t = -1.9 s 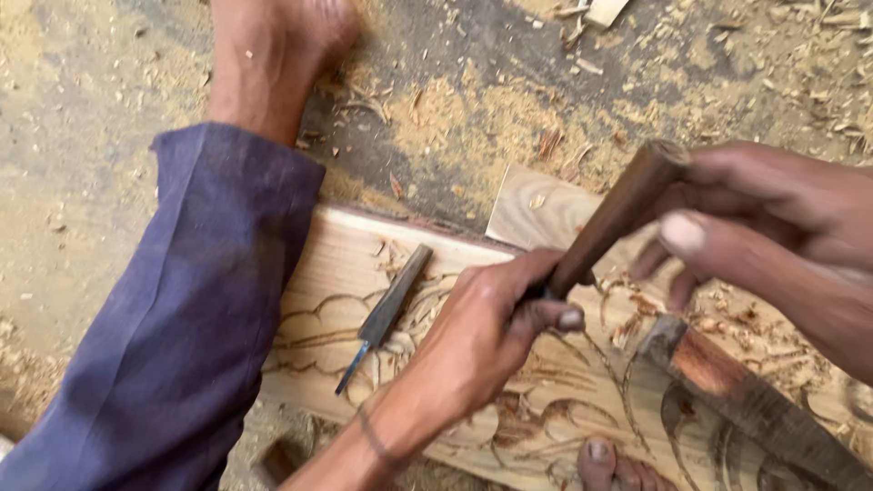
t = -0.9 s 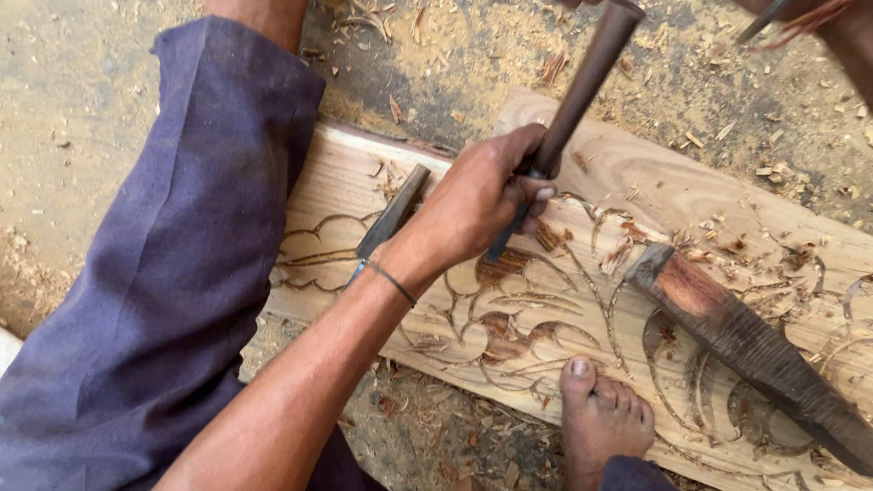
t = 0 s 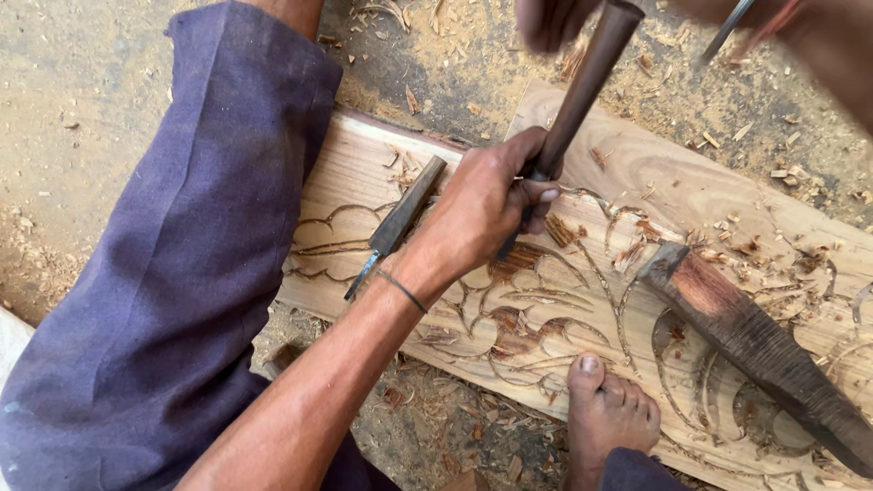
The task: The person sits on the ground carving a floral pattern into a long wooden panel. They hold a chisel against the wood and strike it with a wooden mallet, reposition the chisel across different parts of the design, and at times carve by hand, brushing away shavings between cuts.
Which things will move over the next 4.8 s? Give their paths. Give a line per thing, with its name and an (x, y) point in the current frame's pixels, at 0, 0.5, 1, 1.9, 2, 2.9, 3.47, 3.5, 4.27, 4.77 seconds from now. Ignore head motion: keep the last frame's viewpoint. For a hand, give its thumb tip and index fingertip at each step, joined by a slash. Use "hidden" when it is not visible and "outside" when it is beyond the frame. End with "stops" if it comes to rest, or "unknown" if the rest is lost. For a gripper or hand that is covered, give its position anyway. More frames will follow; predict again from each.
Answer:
long chisel with round brown handle: (557, 143) (533, 137) (498, 146) (472, 166) (464, 160) (529, 151) (555, 146) (554, 147) (525, 151) (509, 152)
left hand: (546, 182)/(546, 180) (536, 181)/(532, 178) (505, 182)/(502, 176) (493, 195)/(492, 187) (490, 190)/(487, 189) (541, 179)/(539, 177) (551, 187)/(554, 178) (551, 189)/(554, 179) (531, 188)/(533, 182) (522, 188)/(524, 177)
right hand: (584, 357)/(608, 363) (575, 367)/(607, 351) (530, 316)/(549, 299) (344, 50)/(422, 129) (349, 62)/(423, 138) (413, 17)/(449, 91) outside/(460, 69) outside/(461, 71) outside/(461, 64) (419, 6)/(452, 87)

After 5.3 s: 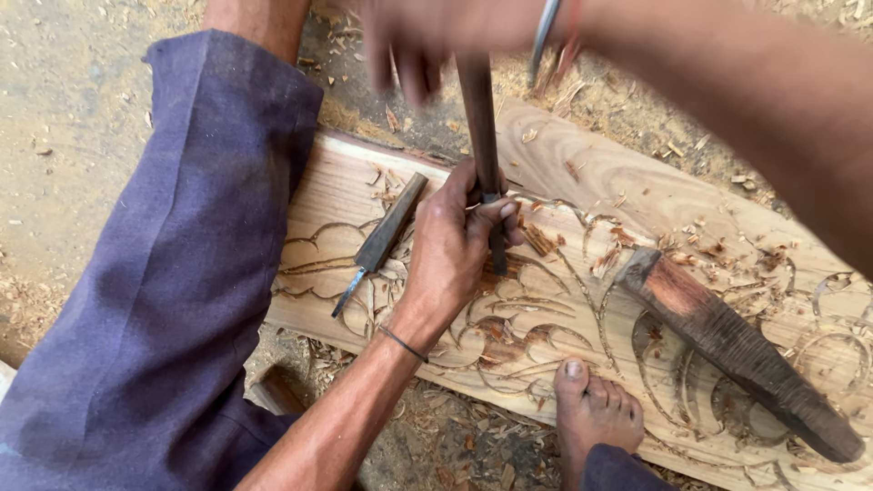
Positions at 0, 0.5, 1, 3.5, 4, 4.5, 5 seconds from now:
long chisel with round brown handle: (486, 164) (472, 163) (405, 223) (437, 178) (425, 226) (431, 229) (434, 225)
left hand: (499, 201)/(504, 192) (494, 198)/(496, 193) (448, 222)/(439, 218) (475, 192)/(463, 185) (463, 219)/(453, 216) (478, 220)/(470, 217) (476, 219)/(470, 216)
right hand: (343, 30)/(391, 92) (378, 20)/(410, 71) outside/(444, 23) unknown

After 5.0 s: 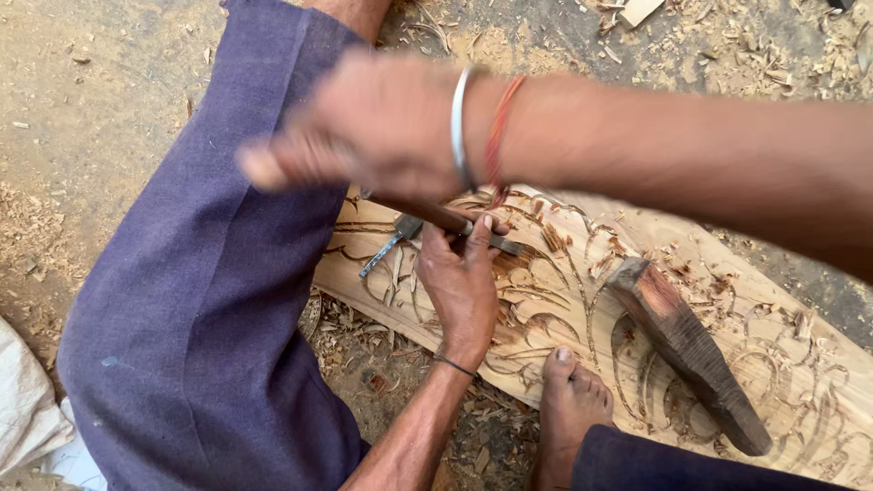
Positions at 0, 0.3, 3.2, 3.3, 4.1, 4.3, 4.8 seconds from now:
long chisel with round brown handle: (443, 218) (447, 219) (492, 169) (492, 174) (486, 166) (497, 174) (566, 226)
left hand: (484, 219)/(477, 216) (487, 221)/(480, 216) (516, 195)/(512, 188) (514, 200)/(508, 190) (513, 196)/(511, 194) (520, 203)/(515, 197) (559, 237)/(554, 233)
right hand: (264, 171)/(364, 175) (250, 216)/(371, 183) unknown

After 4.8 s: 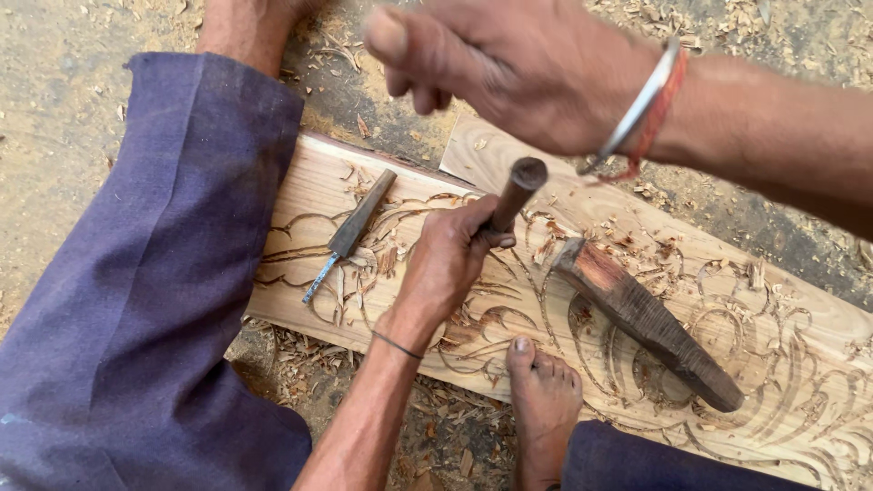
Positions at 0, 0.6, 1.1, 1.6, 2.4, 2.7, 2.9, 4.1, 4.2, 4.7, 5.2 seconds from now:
long chisel with round brown handle: (505, 218) (415, 241) (344, 179) (345, 172) (320, 180) stops
small chisel with narrow blue blade: (349, 235) (349, 235) (349, 235) (349, 235) (461, 199) (473, 204) (471, 213) (515, 225) stops
dark wooden block mallet: (648, 325) (648, 325) (648, 325) (636, 299) (646, 326) (649, 323) (641, 328) (640, 245) (646, 240) (655, 246) (646, 246)
left hand: (507, 229)/(501, 226) (446, 244)/(452, 241) (354, 189)/(347, 181) (365, 183)/(359, 160) (462, 199)/(465, 191) (477, 218)/(485, 189) (489, 239)/(476, 194) (520, 239)/(508, 226) (521, 240)/(508, 227) (519, 245)/(516, 219) (515, 244)/(510, 222)
right hand: (399, 63)/(426, 103) (520, 153)/(486, 130) (571, 232)/(588, 185) (606, 263)/(623, 230) (618, 336)/(653, 290) (627, 343)/(655, 290) (615, 342)/(638, 282) (614, 259)/(654, 174) (618, 261)/(647, 180) (621, 273)/(653, 193) (622, 272)/(655, 192)

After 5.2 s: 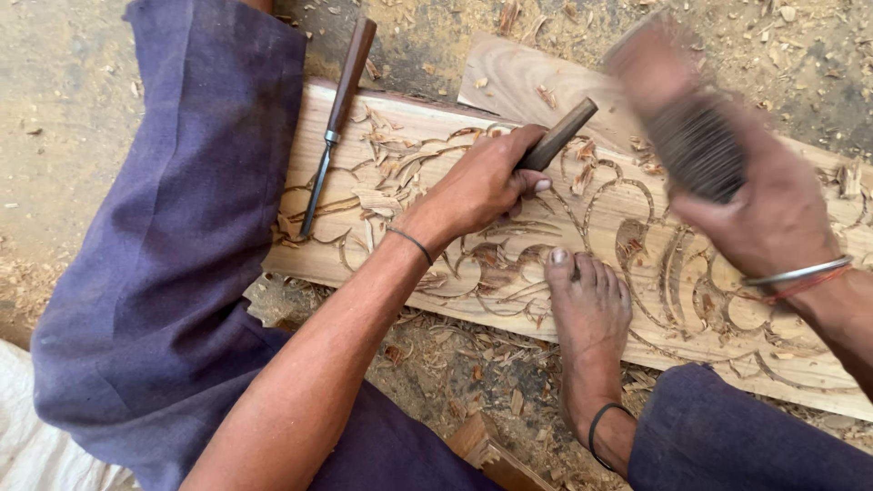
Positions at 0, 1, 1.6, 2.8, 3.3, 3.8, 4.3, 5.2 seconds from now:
small chisel with narrow blue blade: (542, 153) (496, 158) (529, 155) (527, 173) (509, 155) (525, 183) (524, 164) (499, 167)
dark wooden block mallet: (707, 161) (693, 192) (735, 145) (741, 145) (711, 157) (696, 176) (684, 159) (683, 142)
left hand: (552, 179)/(545, 156) (511, 181)/(506, 161) (537, 180)/(526, 161) (534, 193)/(521, 182) (520, 184)/(522, 162) (521, 204)/(520, 184) (519, 187)/(523, 158) (505, 194)/(503, 158)
right hand: (678, 196)/(717, 97) (659, 219)/(702, 124) (677, 178)/(747, 75) (687, 172)/(756, 77) (670, 187)/(730, 87) (676, 177)/(730, 86) (675, 167)/(717, 80) (656, 175)/(669, 77)

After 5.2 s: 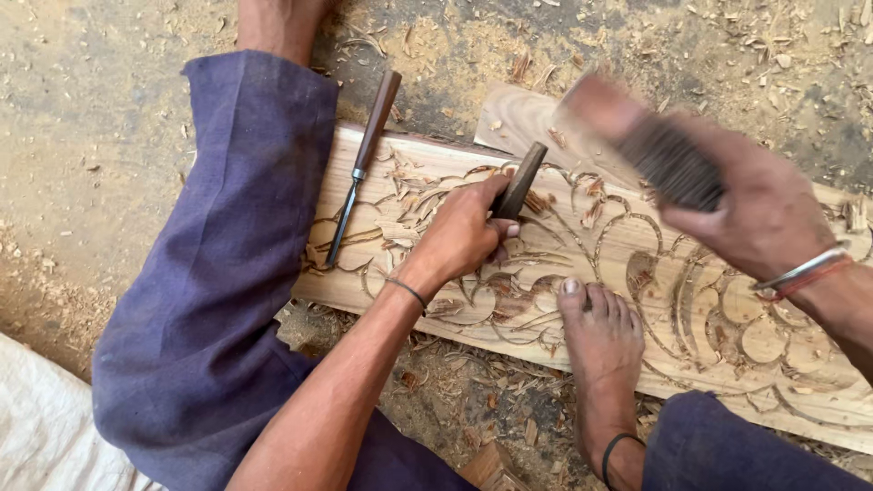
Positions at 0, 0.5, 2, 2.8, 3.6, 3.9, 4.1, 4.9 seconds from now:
small chisel with narrow blue blade: (511, 199) (463, 177) (460, 181) (479, 192) (477, 201) (474, 211) (483, 230) (468, 199)
dark wooden block mallet: (689, 177) (659, 235) (654, 201) (661, 106) (649, 83) (638, 96) (627, 127) (607, 105)
left hand: (518, 225)/(515, 191) (479, 203)/(477, 197) (488, 174)/(478, 171) (499, 214)/(483, 191) (496, 220)/(480, 205) (492, 229)/(480, 214) (496, 242)/(493, 229) (486, 211)/(476, 194)
right hand: (665, 208)/(673, 117) (633, 261)/(655, 183) (628, 225)/(654, 145) (626, 165)/(638, 61) (599, 140)/(586, 39) (604, 150)/(587, 57) (613, 172)/(587, 81) (577, 139)/(547, 52)

